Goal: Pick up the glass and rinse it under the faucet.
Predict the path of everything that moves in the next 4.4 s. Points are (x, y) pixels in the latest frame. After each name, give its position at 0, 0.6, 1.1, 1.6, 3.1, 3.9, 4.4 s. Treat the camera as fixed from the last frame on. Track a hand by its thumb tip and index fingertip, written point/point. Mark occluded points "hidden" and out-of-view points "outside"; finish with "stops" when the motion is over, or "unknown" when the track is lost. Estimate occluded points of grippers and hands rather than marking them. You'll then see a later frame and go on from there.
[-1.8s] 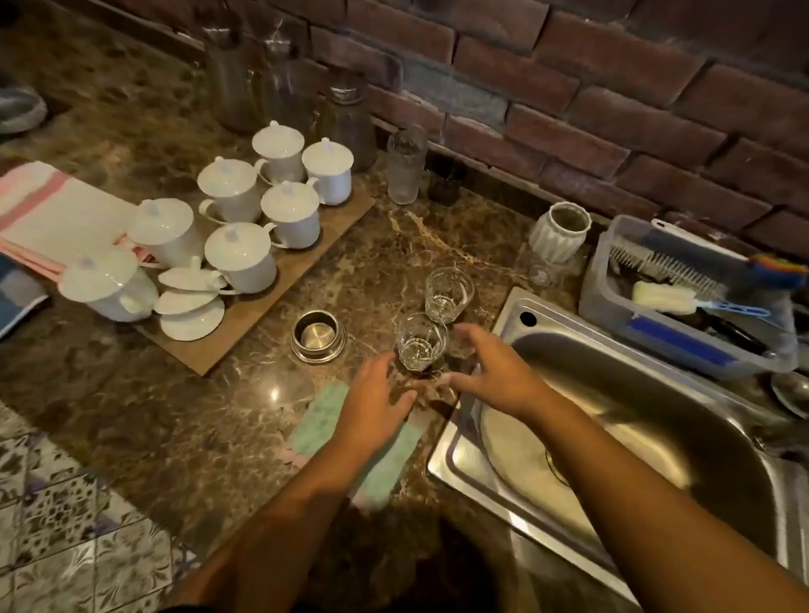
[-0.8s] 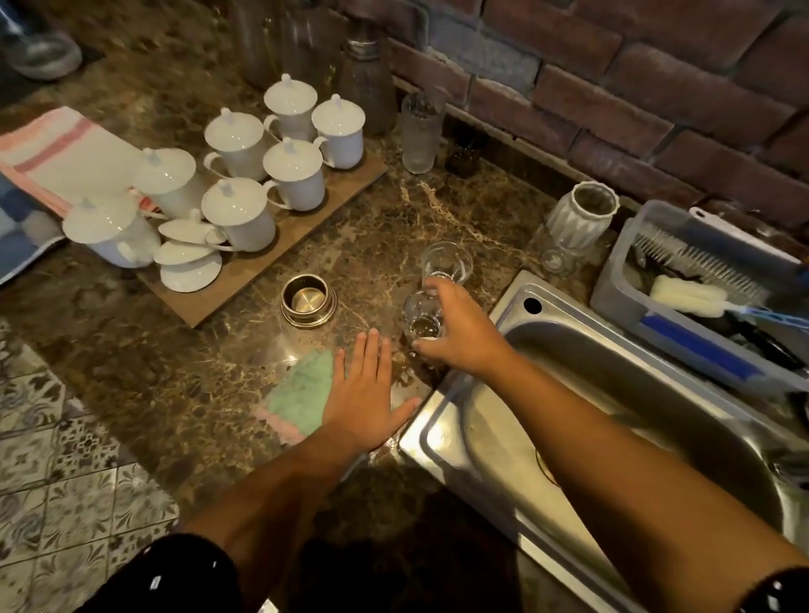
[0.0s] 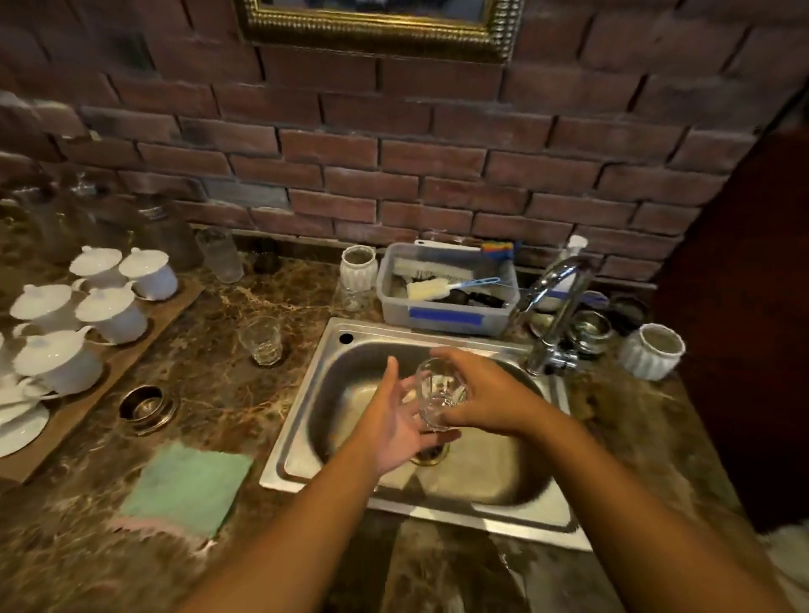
small clear faceted glass: (440, 393) (484, 388) (483, 371) (491, 369) (470, 382) (486, 384) (476, 362)
left hand: (404, 360)/(441, 379) (472, 366)/(483, 383) (466, 354)/(482, 368) (477, 351)/(487, 367) (475, 349)/(479, 373) (482, 350)/(487, 356) (460, 353)/(469, 363)
right hand: (433, 416)/(426, 349) (583, 353)/(572, 352) (582, 325)/(565, 333) (583, 328)/(562, 343) (456, 383)/(450, 389) (490, 360)/(470, 363) (463, 359)/(453, 377)

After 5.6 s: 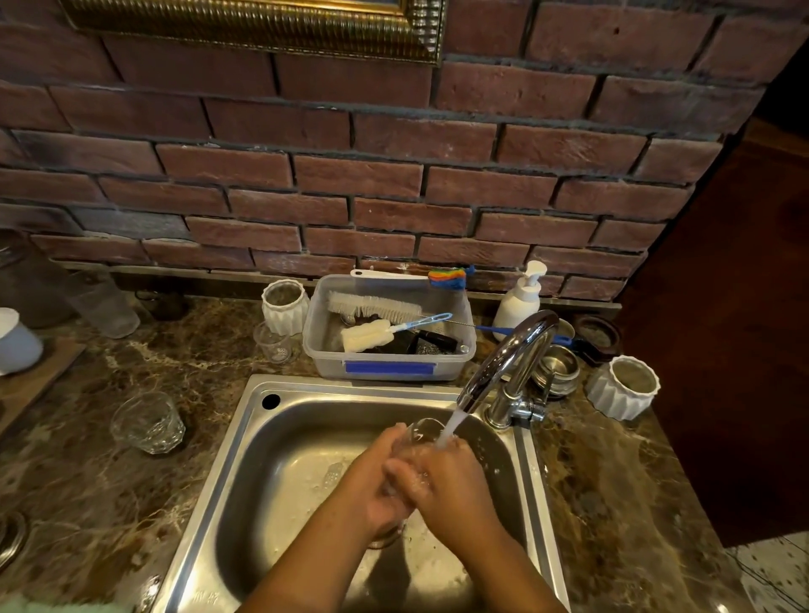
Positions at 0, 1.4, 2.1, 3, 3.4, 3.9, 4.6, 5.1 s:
right hand: (390, 456)/(388, 468) (391, 461)/(390, 466) (400, 450)/(395, 464) (431, 428)/(417, 427) (398, 452)/(398, 456) (408, 439)/(404, 454) (404, 451)/(403, 457) (433, 419)/(419, 438)

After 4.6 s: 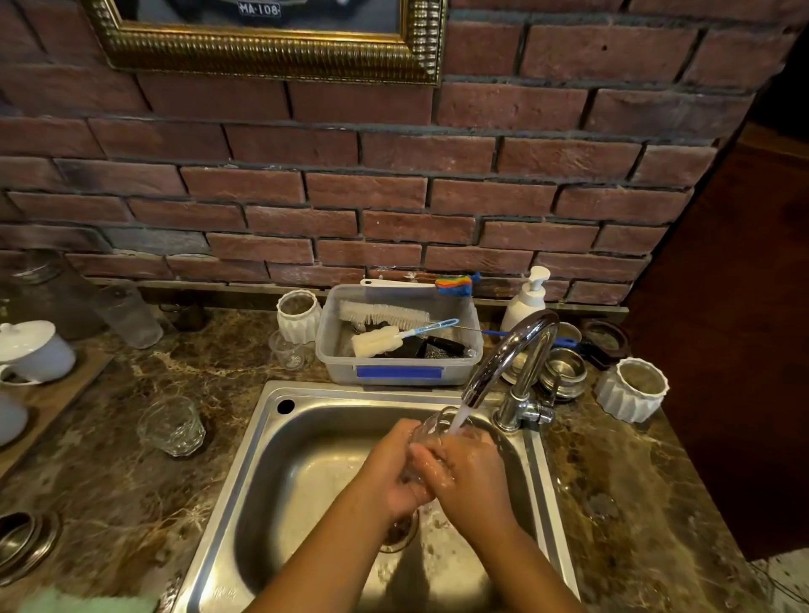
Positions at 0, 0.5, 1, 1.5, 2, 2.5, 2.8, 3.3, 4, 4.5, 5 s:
small clear faceted glass: (437, 435) (434, 446) (436, 454) (437, 458) (426, 428) (430, 435) (438, 461) (430, 447) (440, 455) (425, 433) (425, 434)
left hand: (434, 427)/(448, 437) (421, 416)/(433, 426) (422, 417)/(431, 420) (419, 417)/(426, 422) (402, 415)/(419, 423) (421, 420)/(437, 433) (438, 426)/(440, 431) (409, 413)/(422, 424) (428, 415)/(431, 422) (404, 417)/(419, 429) (418, 418)/(430, 432)
right hand: (413, 448)/(412, 455) (440, 417)/(427, 435) (439, 424)/(421, 428) (441, 429)/(419, 430) (421, 427)/(409, 445) (407, 445)/(401, 458) (445, 433)/(425, 434) (433, 423)/(417, 429) (446, 426)/(421, 427) (411, 428)/(403, 452) (405, 439)/(398, 461)

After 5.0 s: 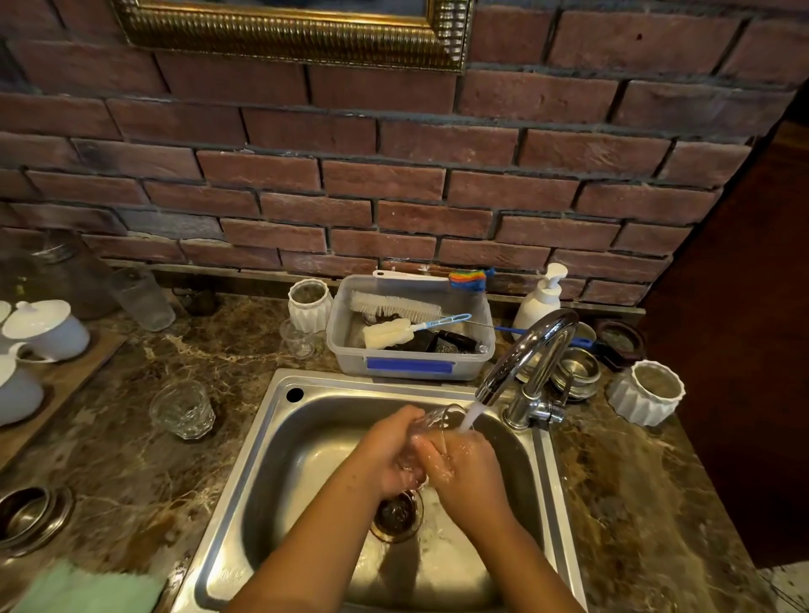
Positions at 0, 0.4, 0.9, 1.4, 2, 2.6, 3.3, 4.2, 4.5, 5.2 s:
small clear faceted glass: (436, 430) (441, 449) (448, 452) (438, 435) (443, 437) (446, 428) (443, 444) (453, 432) (457, 441) (444, 441)
left hand: (428, 413)/(441, 427) (430, 401)/(439, 413) (444, 413)/(447, 418) (423, 402)/(436, 412) (423, 402)/(437, 413) (428, 408)/(443, 418) (426, 403)/(436, 414) (443, 412)/(453, 421) (438, 396)/(444, 412) (425, 401)/(438, 412)
right hand: (416, 434)/(408, 455) (448, 420)/(428, 424) (452, 422)/(436, 425) (437, 417)/(425, 428) (443, 423)/(431, 433) (440, 431)/(427, 436) (443, 419)/(427, 424) (462, 415)/(446, 434) (458, 413)/(440, 420) (444, 412)/(426, 418)

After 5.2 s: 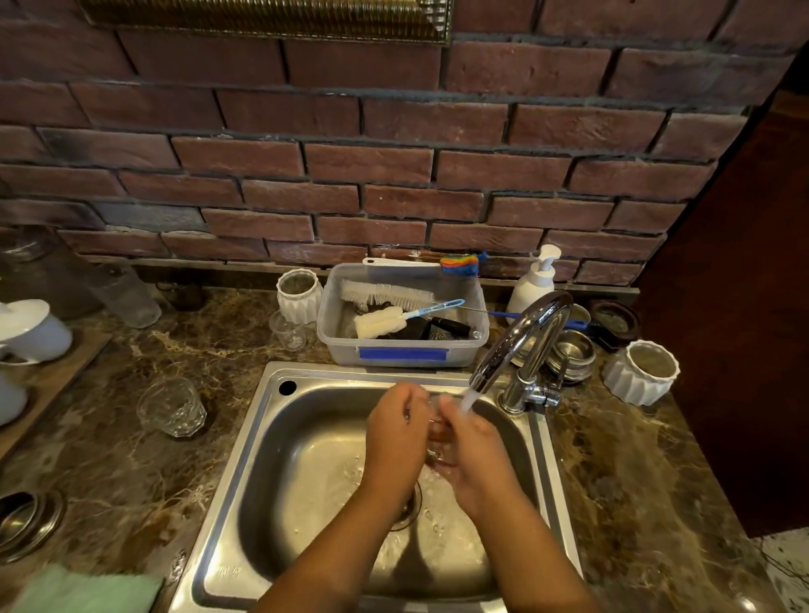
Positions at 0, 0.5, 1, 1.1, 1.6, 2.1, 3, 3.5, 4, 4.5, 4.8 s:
small clear faceted glass: (439, 430) (443, 408) (445, 408) (443, 410) (442, 418) (445, 436) (444, 408) (450, 423) (451, 433) (444, 448) (441, 429)
left hand: (418, 390)/(432, 401) (431, 396)/(444, 406) (433, 397)/(446, 409) (436, 399)/(450, 414) (426, 383)/(441, 395) (441, 397)/(448, 404) (432, 393)/(448, 408) (436, 391)/(446, 400) (456, 403)/(454, 402) (436, 391)/(476, 440) (437, 394)/(469, 420)
right hand: (438, 401)/(420, 407) (423, 416)/(414, 429) (440, 403)/(426, 421) (424, 424)/(418, 436) (444, 394)/(428, 411) (449, 406)/(431, 405) (425, 415)/(417, 430) (449, 409)/(435, 423) (460, 407)/(436, 406) (430, 401)/(443, 435) (452, 389)/(445, 391)

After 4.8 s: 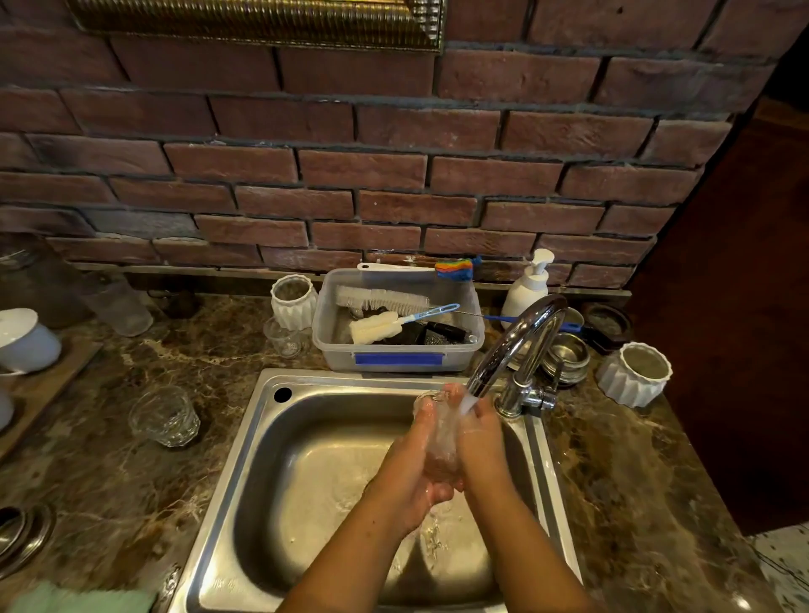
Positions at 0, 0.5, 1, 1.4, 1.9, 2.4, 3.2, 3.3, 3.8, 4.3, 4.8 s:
small clear faceted glass: (439, 434) (446, 438) (440, 422) (447, 436) (453, 457) (450, 437) (444, 442) (448, 448) (445, 449) (436, 500) (428, 546)
left hand: (434, 399)/(466, 424) (475, 428)/(449, 397) (403, 398)/(454, 401) (433, 389)/(438, 383) (433, 405)/(446, 426) (426, 406)/(437, 398) (429, 421)/(433, 401) (431, 423)/(432, 403) (430, 425)/(433, 409) (417, 433)/(450, 452) (407, 468)/(445, 505)
right hand: (450, 394)/(442, 395) (455, 427)/(434, 419) (420, 454)/(445, 388) (415, 470)/(448, 398) (436, 477)/(447, 424) (427, 474)/(450, 413) (429, 485)/(444, 419) (432, 487)/(445, 425) (431, 488)/(443, 422) (431, 474)/(431, 454) (425, 514)/(404, 527)

